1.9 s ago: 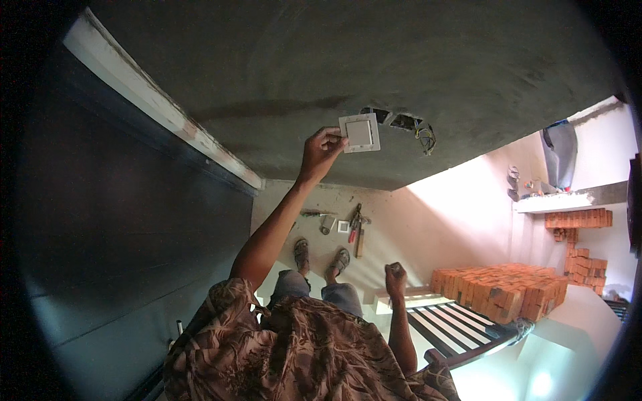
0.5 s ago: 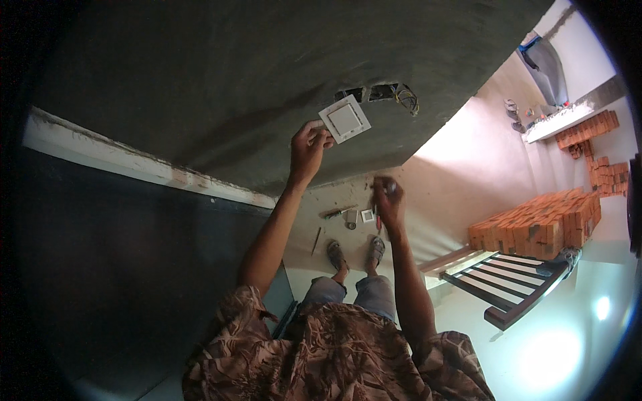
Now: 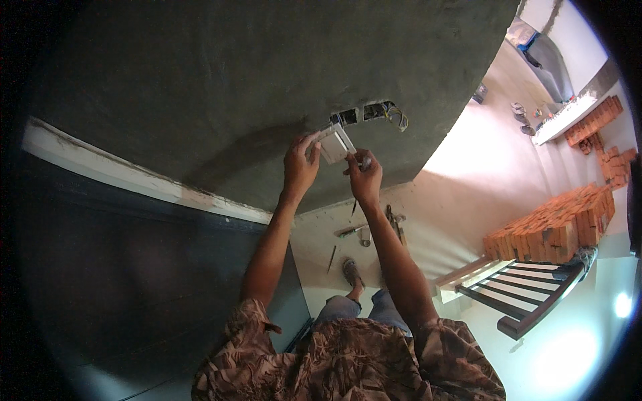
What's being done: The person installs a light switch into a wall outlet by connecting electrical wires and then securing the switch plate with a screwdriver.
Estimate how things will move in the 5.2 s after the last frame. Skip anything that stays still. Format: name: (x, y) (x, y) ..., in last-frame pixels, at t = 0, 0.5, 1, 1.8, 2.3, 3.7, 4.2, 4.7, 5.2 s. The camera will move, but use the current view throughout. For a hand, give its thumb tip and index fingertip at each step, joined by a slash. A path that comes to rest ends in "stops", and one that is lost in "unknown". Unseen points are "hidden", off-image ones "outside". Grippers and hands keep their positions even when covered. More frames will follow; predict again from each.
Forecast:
white square light switch: (335, 143) (337, 151) (328, 153) (331, 153) (334, 142) (329, 140) (330, 144) (345, 131) (346, 128)
thin clear tester screwdriver: (361, 178) (360, 164) (363, 158) (400, 149) (407, 149) hidden (362, 150) (376, 139) (376, 141)
left hand: (316, 144)/(313, 134) (335, 169)/(322, 144) (350, 159)/(322, 146) (353, 155)/(322, 149) (355, 146)/(325, 140) (350, 140)/(315, 139) (332, 151)/(322, 144) (335, 148)/(333, 141) (336, 142)/(334, 136)
right hand: (349, 154)/(349, 154) (357, 164)/(353, 153) (362, 163)/(353, 137) (360, 147)/(340, 124) (360, 139)/(339, 119) (344, 139)/(342, 130) (350, 144)/(350, 144) (366, 129)/(364, 131) (365, 132)/(364, 131)

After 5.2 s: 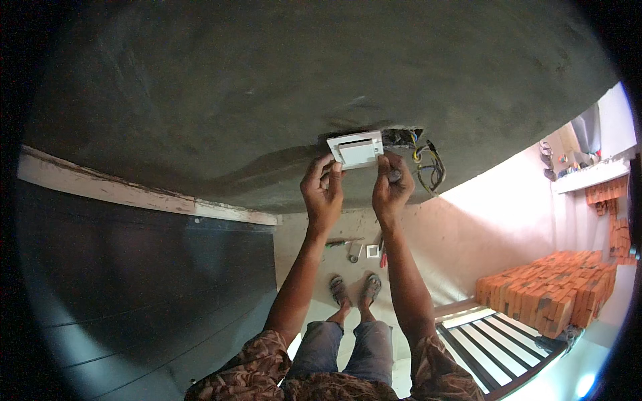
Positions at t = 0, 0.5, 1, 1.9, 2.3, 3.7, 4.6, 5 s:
white square light switch: (356, 149) (331, 157) (327, 160) (339, 154) (337, 149) (339, 148) (346, 149) (342, 153)
thin clear tester screwdriver: (393, 177) (360, 198) (359, 172) (364, 168) hidden hidden (381, 173) (379, 173)
left hand: (338, 166)/(337, 157) (363, 173)/(312, 145) (353, 170)/(306, 148) (366, 160)/(312, 146) (362, 155)/(316, 145) (358, 146)/(311, 144) (328, 155)/(318, 145) (322, 158)/(318, 152)
right hand: (381, 161)/(380, 159) (358, 184)/(360, 173) (349, 163)/(354, 153) (353, 161)/(358, 151) (349, 155)/(358, 149) (350, 175)/(348, 144) (368, 156)/(364, 158) (367, 158)/(363, 159)

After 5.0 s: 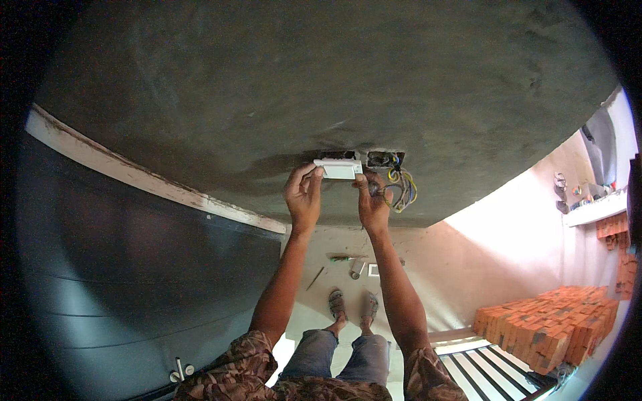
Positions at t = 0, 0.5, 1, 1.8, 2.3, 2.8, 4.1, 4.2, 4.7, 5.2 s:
white square light switch: (339, 169) (335, 165) (326, 172) (334, 166) (343, 164) (344, 159) (345, 152) (342, 155) (341, 153) (315, 158)
thin clear tester screwdriver: (372, 190) (372, 189) (361, 205) (374, 183) hidden hidden (361, 213) (357, 216) (354, 226) (335, 219)
left hand: (320, 172)/(318, 166) (320, 167)/(318, 164) (311, 172)/(311, 168) (316, 170)/(312, 167) (324, 166)/(320, 167) (326, 159)/(320, 162) (340, 146)/(342, 161) (335, 147)/(336, 155) (327, 146)/(327, 152) (313, 164)/(312, 171)
right hand: (361, 176)/(360, 177) (359, 175)/(364, 172) (351, 190)/(352, 183) (357, 171)/(362, 172) (363, 168)/(371, 168) (365, 162)/(374, 165) (364, 150)/(371, 151) (360, 152)/(372, 148) (356, 155)/(367, 153) (333, 156)/(343, 154)

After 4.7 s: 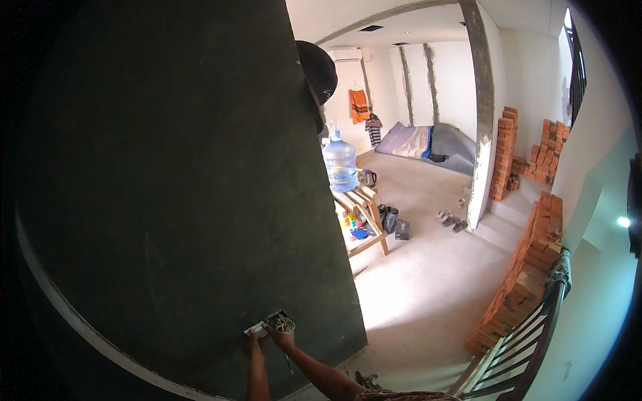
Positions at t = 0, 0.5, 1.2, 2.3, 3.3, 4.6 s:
white square light switch: (257, 330) (247, 343) (272, 327) hidden hidden hidden
thin clear tester screwdriver: (288, 362) (277, 365) (291, 351) hidden hidden outside
left hand: (248, 331)/(251, 335) (246, 343)/(249, 348) (264, 333)/(261, 336) (316, 386)/(320, 390) (344, 392)/(343, 391) outside
right hand: (262, 325)/(268, 322) (254, 334)/(260, 331) (269, 321)/(277, 322) outside outside outside

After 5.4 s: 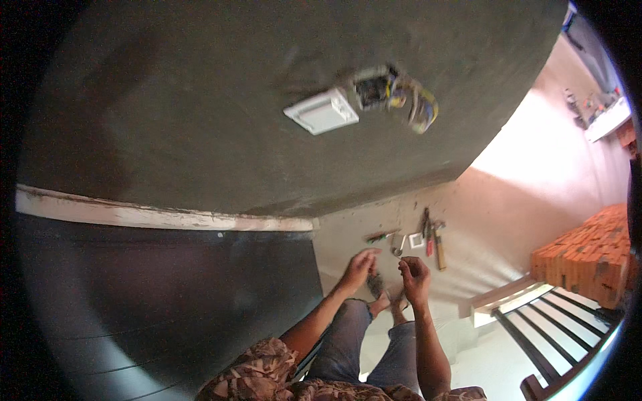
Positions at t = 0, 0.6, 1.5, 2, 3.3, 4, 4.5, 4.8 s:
white square light switch: (321, 111) (341, 133) (346, 140) (343, 141) (338, 122) (330, 111) (323, 107) (323, 107)
left hand: (373, 250)/(380, 254) (301, 116)/(346, 132) (306, 120)/(346, 135) (314, 126)/(338, 138) (325, 122)/(350, 136) (319, 112)/(351, 129) (316, 158)/(341, 163) (349, 238)/(352, 236)
right hand: (404, 261)/(404, 260) (368, 133)/(368, 125) (355, 140)/(360, 134) (354, 138)/(357, 139) (361, 124)/(358, 130) (392, 226)/(394, 225) (403, 324)/(409, 326) (389, 319)/(398, 321)

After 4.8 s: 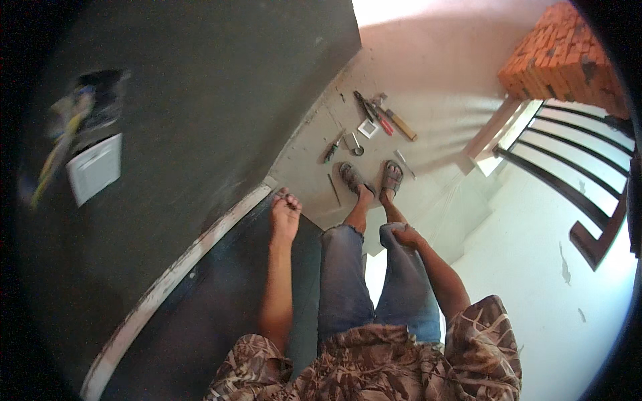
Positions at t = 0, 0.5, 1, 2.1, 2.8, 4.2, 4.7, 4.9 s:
green and black ratchet screwdriver: (333, 149) (340, 147) (345, 160) outside outside outside outside outside
left hand: (284, 192)/(285, 188) (336, 159)/(330, 159) (349, 161)/(342, 163) outside unknown
right hand: (391, 230)/(403, 225) (406, 208)/(401, 211) (404, 191)/(404, 187) outside (307, 341)/(297, 314) outside/(220, 365) outside outside

